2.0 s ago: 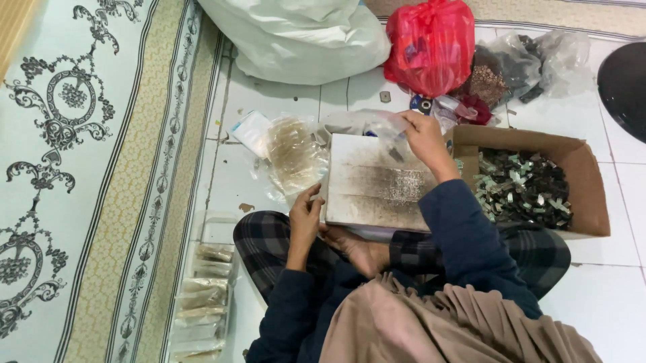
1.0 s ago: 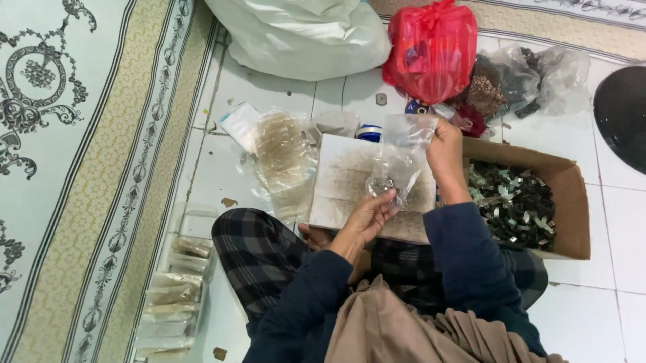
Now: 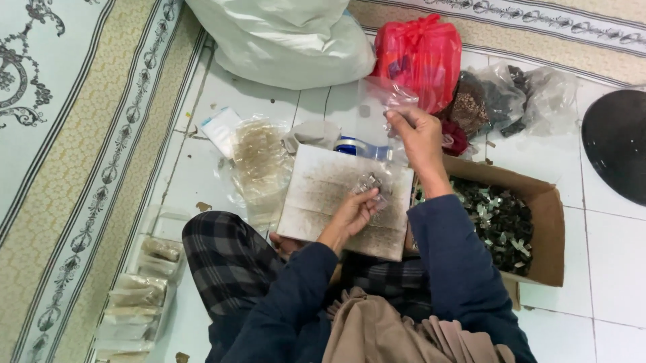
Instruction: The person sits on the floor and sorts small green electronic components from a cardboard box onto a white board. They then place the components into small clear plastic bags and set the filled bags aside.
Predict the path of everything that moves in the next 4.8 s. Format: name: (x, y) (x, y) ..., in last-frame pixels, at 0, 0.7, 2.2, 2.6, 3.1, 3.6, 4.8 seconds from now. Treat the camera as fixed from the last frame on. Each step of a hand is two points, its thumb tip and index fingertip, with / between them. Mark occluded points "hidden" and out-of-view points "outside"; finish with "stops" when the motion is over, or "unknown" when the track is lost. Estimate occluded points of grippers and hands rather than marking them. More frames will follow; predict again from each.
small clear plastic bag of green components: (384, 151) (350, 164) (341, 190) (342, 189) (346, 188) stops
left hand: (379, 190)/(377, 189) (321, 172)/(309, 162) (339, 215)/(339, 189) (336, 215)/(337, 209) (340, 206)/(339, 203) (337, 189)/(335, 183) (333, 187)/(337, 188)
right hand: (386, 114)/(384, 116) (361, 180)/(361, 175) (347, 192)/(357, 182) (347, 195)/(347, 190) (352, 209)/(350, 204) (357, 197)/(357, 193) (358, 198)/(357, 194)

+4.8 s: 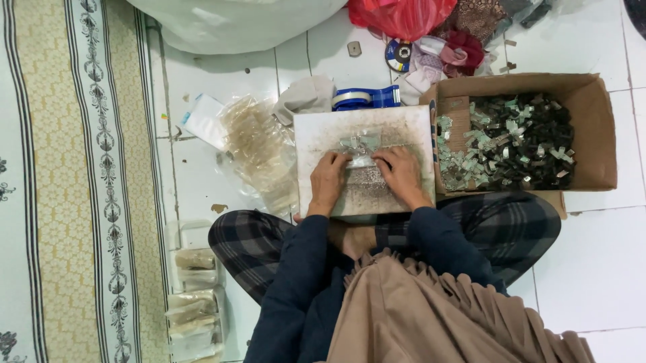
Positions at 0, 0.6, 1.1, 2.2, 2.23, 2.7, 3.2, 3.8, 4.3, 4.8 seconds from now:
strip of clear adhesive tape: hidden hidden hidden (385, 86) (385, 86) (397, 85) (399, 86) (361, 129) (352, 143) hidden
right hand: (375, 162)/(373, 157) (373, 152)/(378, 149) (392, 106)/(391, 102) (390, 89)/(387, 75) (391, 90)/(388, 75) (407, 90)/(406, 80) (405, 93)/(405, 84) (372, 143)/(356, 117) (367, 144)/(344, 126) (365, 151)/(366, 118)

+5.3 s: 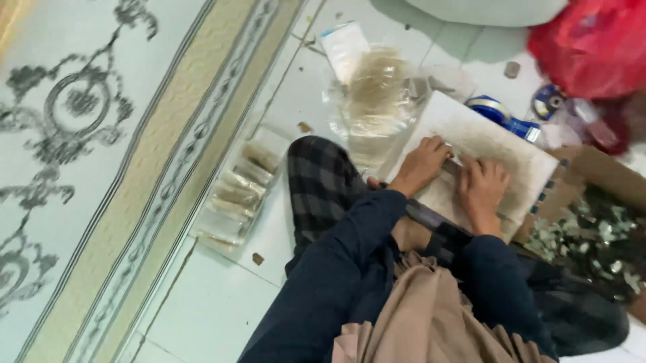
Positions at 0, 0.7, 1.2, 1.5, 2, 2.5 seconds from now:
small clear plastic bag of green components: (455, 159) (266, 149) (257, 160) (257, 159) (265, 160) hidden
left hand: (450, 153)/(448, 154) (256, 148)/(266, 142) (253, 155)/(255, 157) (247, 160)/(250, 161) (259, 155)/(258, 156) (263, 157)/(264, 161)
right hand: (464, 168)/(465, 160) (272, 153)/(272, 148) (263, 164)/(262, 163) (267, 173)/(263, 161) (265, 170)/(266, 161) (275, 154)/(277, 152)

